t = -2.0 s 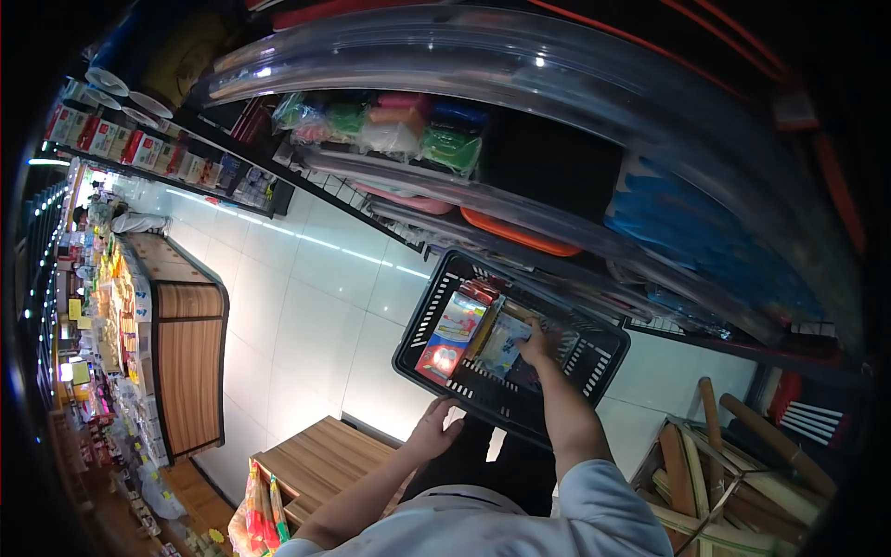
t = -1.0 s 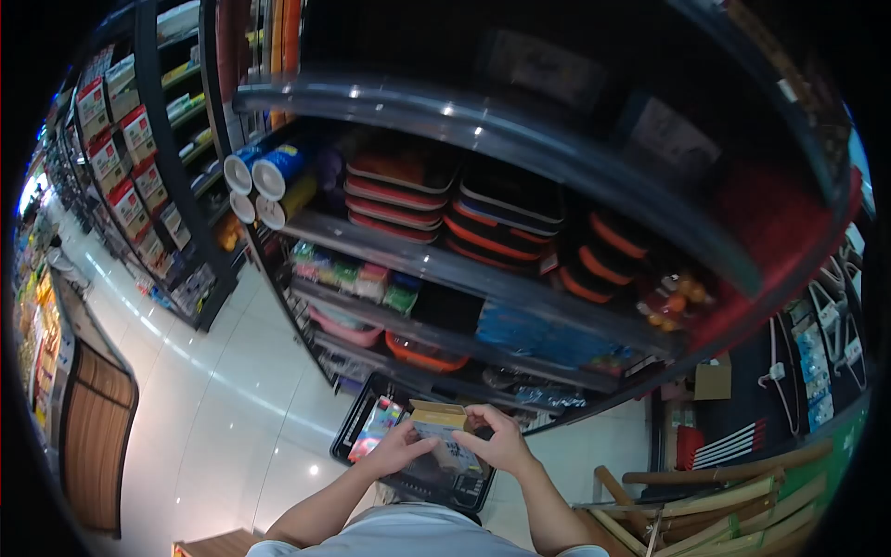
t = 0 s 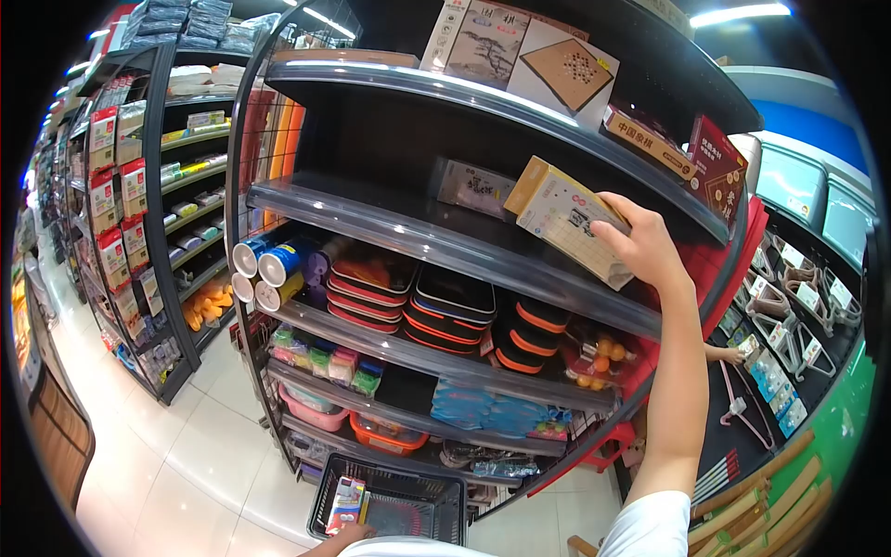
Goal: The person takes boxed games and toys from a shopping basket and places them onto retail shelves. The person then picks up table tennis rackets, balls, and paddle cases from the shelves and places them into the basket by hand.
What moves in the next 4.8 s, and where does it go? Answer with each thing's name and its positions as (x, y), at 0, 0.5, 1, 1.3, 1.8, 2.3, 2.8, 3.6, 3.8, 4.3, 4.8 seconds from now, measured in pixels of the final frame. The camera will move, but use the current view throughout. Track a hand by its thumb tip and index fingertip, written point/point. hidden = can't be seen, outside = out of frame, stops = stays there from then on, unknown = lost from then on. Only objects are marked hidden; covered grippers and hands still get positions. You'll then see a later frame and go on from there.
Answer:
beige and yellow board game box: (571, 223) (556, 237) stops
red table tennis ball box: (345, 504) (345, 504) (345, 504) (345, 504) (345, 504) (345, 504) (345, 504) (347, 501) (346, 502) (358, 495) (358, 336)
left hand: (375, 540)/(375, 532) (362, 545)/(359, 537) (360, 546)/(357, 539) (360, 547)/(357, 540) (362, 552)/(364, 546) outside (322, 542)/(314, 532) (277, 541)/(270, 527) (279, 548)/(272, 535) (271, 503)/(272, 489) (254, 473)/(259, 461)
right hand: (601, 226)/(602, 200) (576, 234)/(572, 211) (568, 227)/(570, 206) (606, 203)/(607, 191) (476, 473)/(474, 472) (420, 550)/(417, 551) (415, 549)/(413, 549) (327, 509)/(366, 504) (328, 513)/(367, 503) (335, 503)/(378, 494) (311, 376)/(362, 325)

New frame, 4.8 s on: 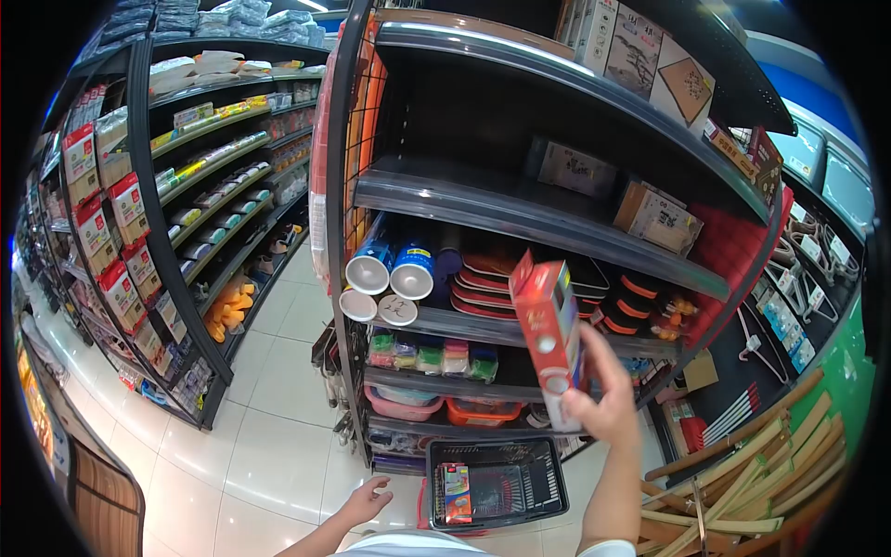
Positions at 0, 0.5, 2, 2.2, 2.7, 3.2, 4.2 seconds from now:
red table tennis ball box: (550, 338) (509, 160) (469, 152) (452, 151) stops
red table tennis ball box: (455, 493) (455, 493) (455, 493) (455, 493) (455, 493) (457, 483) (566, 218)
left hand: (392, 496)/(387, 481) (351, 425)/(348, 411) (338, 427)/(338, 414) (344, 431)/(345, 418) (389, 471)/(393, 459) (381, 487)/(380, 476) (406, 474)/(410, 461)
right hand: (570, 396)/(584, 332) (524, 169)/(529, 135) (449, 128)/(449, 118) (456, 170)/(448, 160) (469, 489)/(488, 483) (444, 508)/(471, 488) (587, 291)/(601, 226)

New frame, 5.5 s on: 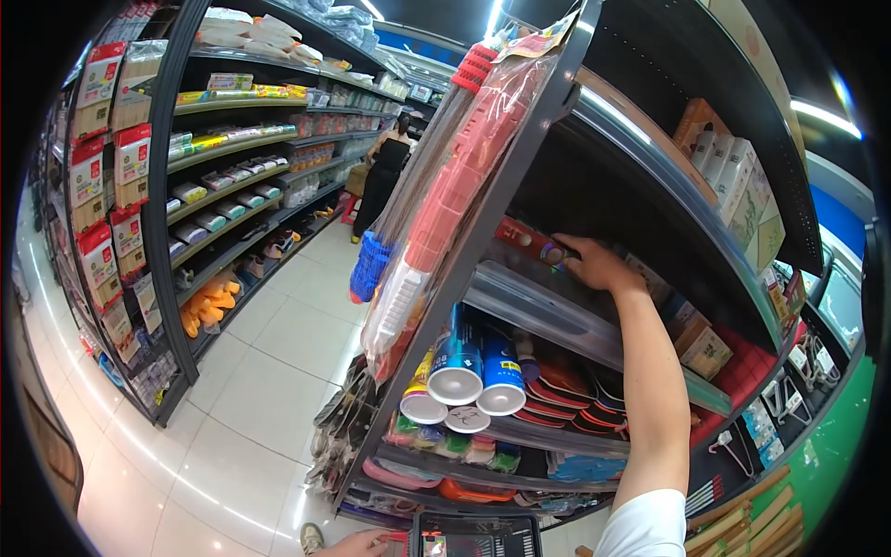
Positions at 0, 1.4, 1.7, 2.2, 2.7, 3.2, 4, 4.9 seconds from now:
red table tennis ball box: (433, 544) (444, 554) (438, 551) (466, 554) (482, 528) (577, 470) (554, 227) (545, 217)
left hand: (390, 548)/(391, 535) outside outside outside/(416, 556) (493, 555)/(486, 522) outside/(496, 516) (414, 546)/(418, 517) (407, 544)/(409, 518)
right hand: (567, 263)/(557, 236) outside/(462, 556) outside/(453, 556) outside/(476, 556) outside/(498, 531) (580, 529)/(603, 472) (571, 242)/(569, 206) (550, 224)/(552, 208)

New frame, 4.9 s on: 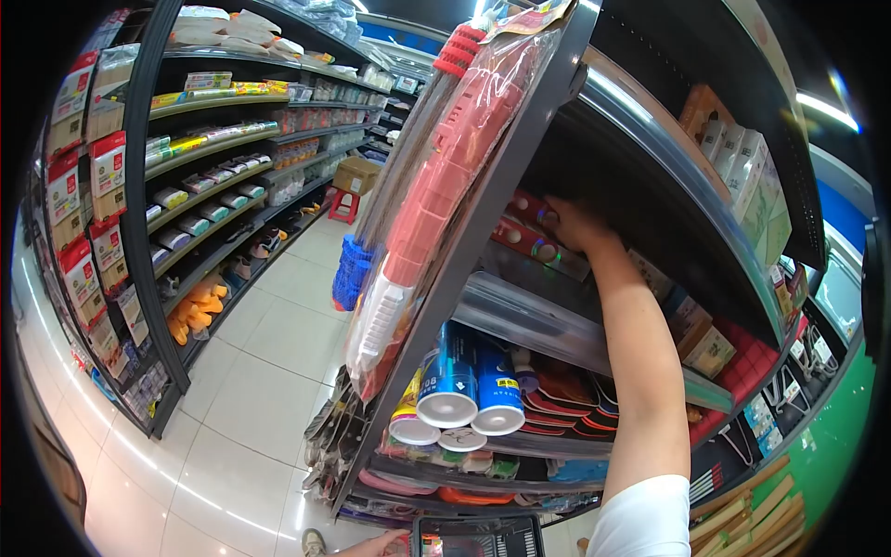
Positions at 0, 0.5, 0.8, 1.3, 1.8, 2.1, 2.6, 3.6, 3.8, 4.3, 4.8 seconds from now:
red table tennis ball box: outside outside outside outside (435, 552) (442, 552) (510, 551) (579, 251) (558, 240) (538, 222) (542, 221)
left hand: outside/(407, 531) outside/(404, 538) outside/(407, 550) outside outside outside outside outside stops
right hand: (546, 221)/(548, 202) (624, 251)/(615, 235) (589, 502)/(584, 490) outside outside outside outside/(519, 551) (619, 278)/(613, 239) (597, 260)/(588, 224) (576, 237)/(567, 214) (595, 237)/(604, 219)

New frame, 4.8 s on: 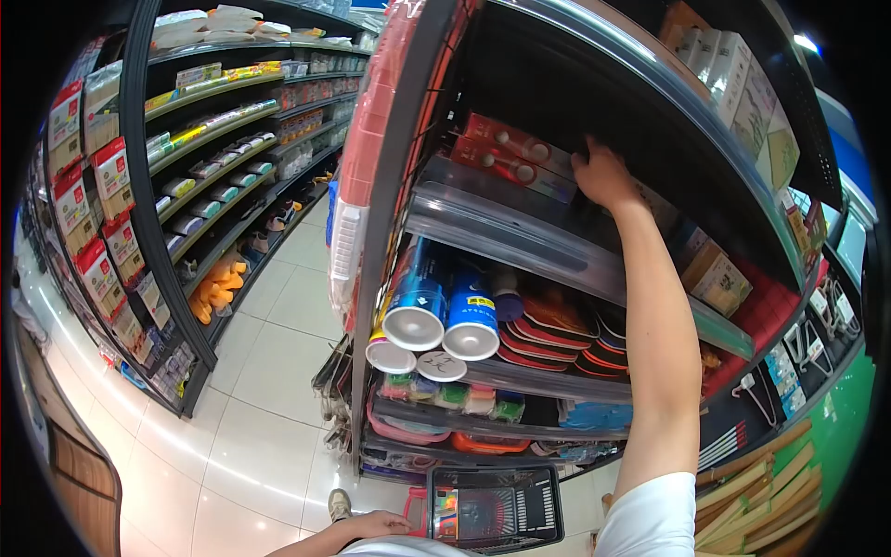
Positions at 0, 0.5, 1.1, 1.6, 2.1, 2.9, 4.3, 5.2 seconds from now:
red table tennis ball box: (447, 512) (447, 512) (447, 512) (447, 512) (447, 512) (447, 512) (451, 502) (474, 511)
left hand: (407, 532)/(410, 529) (407, 534)/(410, 532) (403, 531)/(407, 527) (400, 532)/(405, 528) (399, 534)/(404, 530) (400, 535)/(403, 532) (364, 554)/(367, 551) (440, 528)/(440, 512)
right hand: (575, 154)/(585, 138) (574, 157)/(587, 155) (569, 144)/(569, 145) (570, 140)/(576, 142) (566, 139)/(574, 140) (557, 161)/(580, 144) (434, 521)/(463, 508) (479, 529)/(490, 509)

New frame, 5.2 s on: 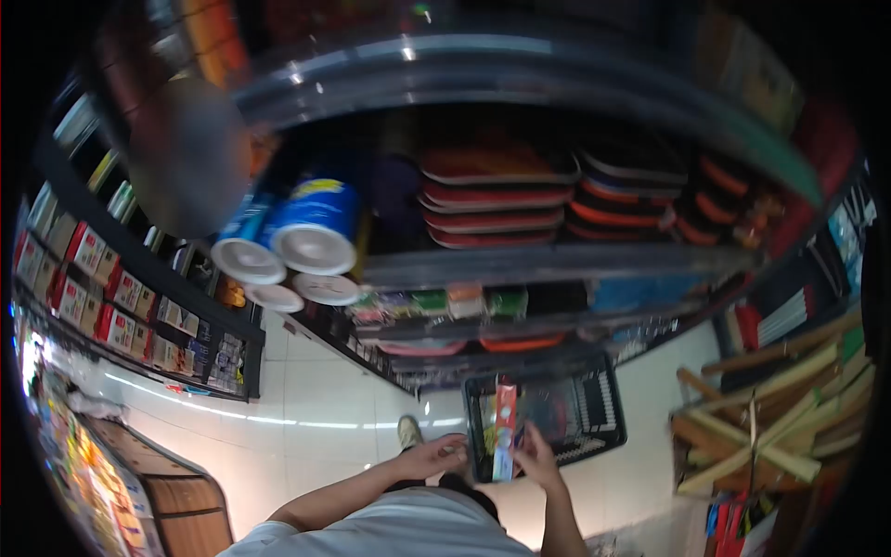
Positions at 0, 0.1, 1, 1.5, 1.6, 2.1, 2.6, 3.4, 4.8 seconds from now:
red table tennis ball box: (504, 432) (494, 435) hidden outside outside outside outside hidden hidden
left hand: (460, 461)/(463, 438) (478, 454)/(473, 417) (416, 483)/(425, 429) (383, 449)/(388, 409) (382, 448)/(388, 410) (382, 442)/(392, 411) (379, 444)/(388, 412) (405, 462)/(414, 439) (414, 494)/(417, 478)
right hand: (511, 453)/(525, 424) (503, 462)/(517, 424) (568, 126)/outside outside outside outside outside (575, 407)/(570, 397) (495, 437)/(512, 427)

